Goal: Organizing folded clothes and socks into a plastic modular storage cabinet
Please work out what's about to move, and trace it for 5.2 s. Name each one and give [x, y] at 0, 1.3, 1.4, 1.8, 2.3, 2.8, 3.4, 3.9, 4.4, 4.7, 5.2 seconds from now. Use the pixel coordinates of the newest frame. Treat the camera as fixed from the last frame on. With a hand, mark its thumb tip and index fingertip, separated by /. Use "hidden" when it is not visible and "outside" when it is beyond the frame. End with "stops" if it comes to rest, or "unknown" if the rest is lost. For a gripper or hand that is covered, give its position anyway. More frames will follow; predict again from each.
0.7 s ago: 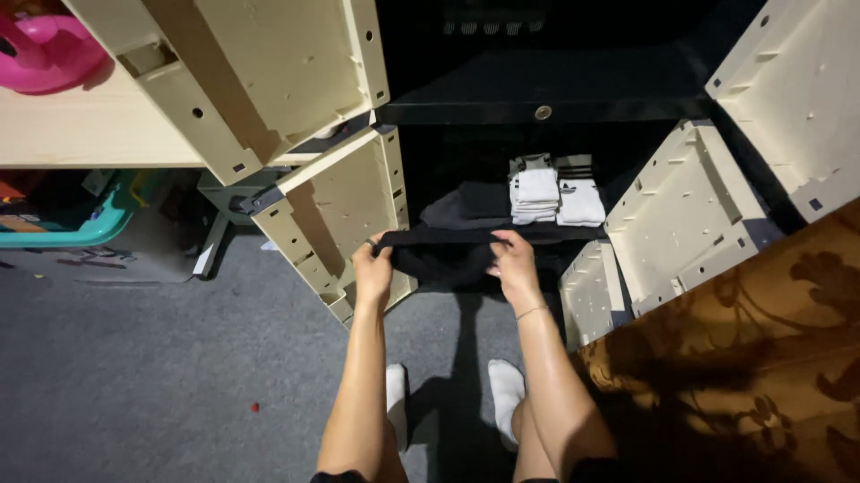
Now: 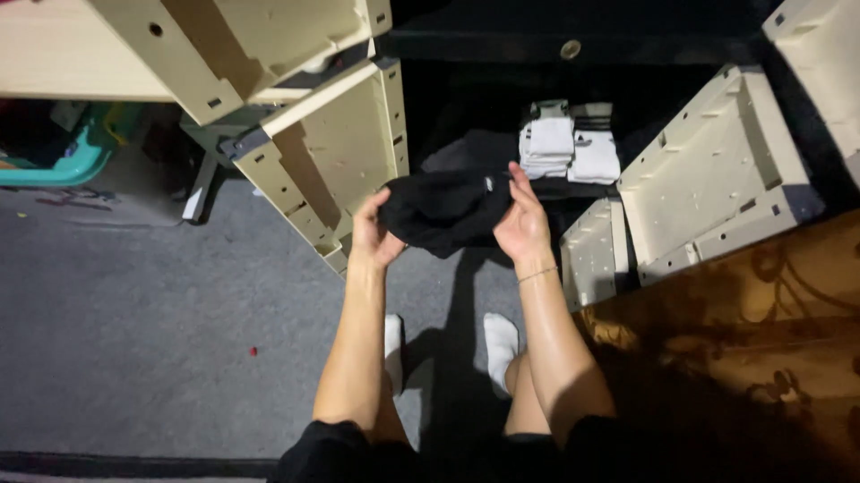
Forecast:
black garment with small white label: [446, 211] [467, 229] [469, 230] [454, 227] [451, 234] [452, 242] [467, 231] [443, 223] [430, 214] [433, 220] [444, 217]
left hand: [386, 192]/[408, 187] [447, 233]/[430, 209] [445, 232]/[431, 209] [415, 204]/[419, 191] [418, 220]/[415, 196] [430, 220]/[428, 229] [444, 235]/[435, 212] [398, 186]/[398, 185] [386, 182]/[391, 182] [391, 184]/[393, 185] [387, 187]/[399, 174]
right hand: [513, 185]/[513, 164] [503, 194]/[495, 171] [500, 192]/[494, 175] [512, 181]/[497, 188] [488, 198]/[479, 198] [486, 195]/[478, 197] [496, 188]/[495, 181] [467, 211]/[470, 194] [461, 225]/[466, 198] [457, 211]/[462, 201] [500, 188]/[494, 167]

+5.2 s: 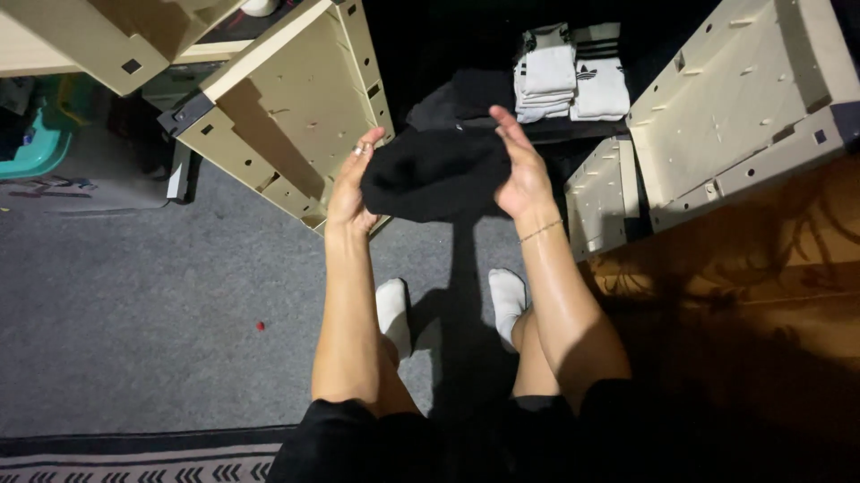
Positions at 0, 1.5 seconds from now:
black garment with small white label: [437, 174] [444, 156]
left hand: [371, 147]/[383, 130] [382, 168]/[369, 147]
right hand: [496, 136]/[488, 112] [509, 144]/[511, 117]

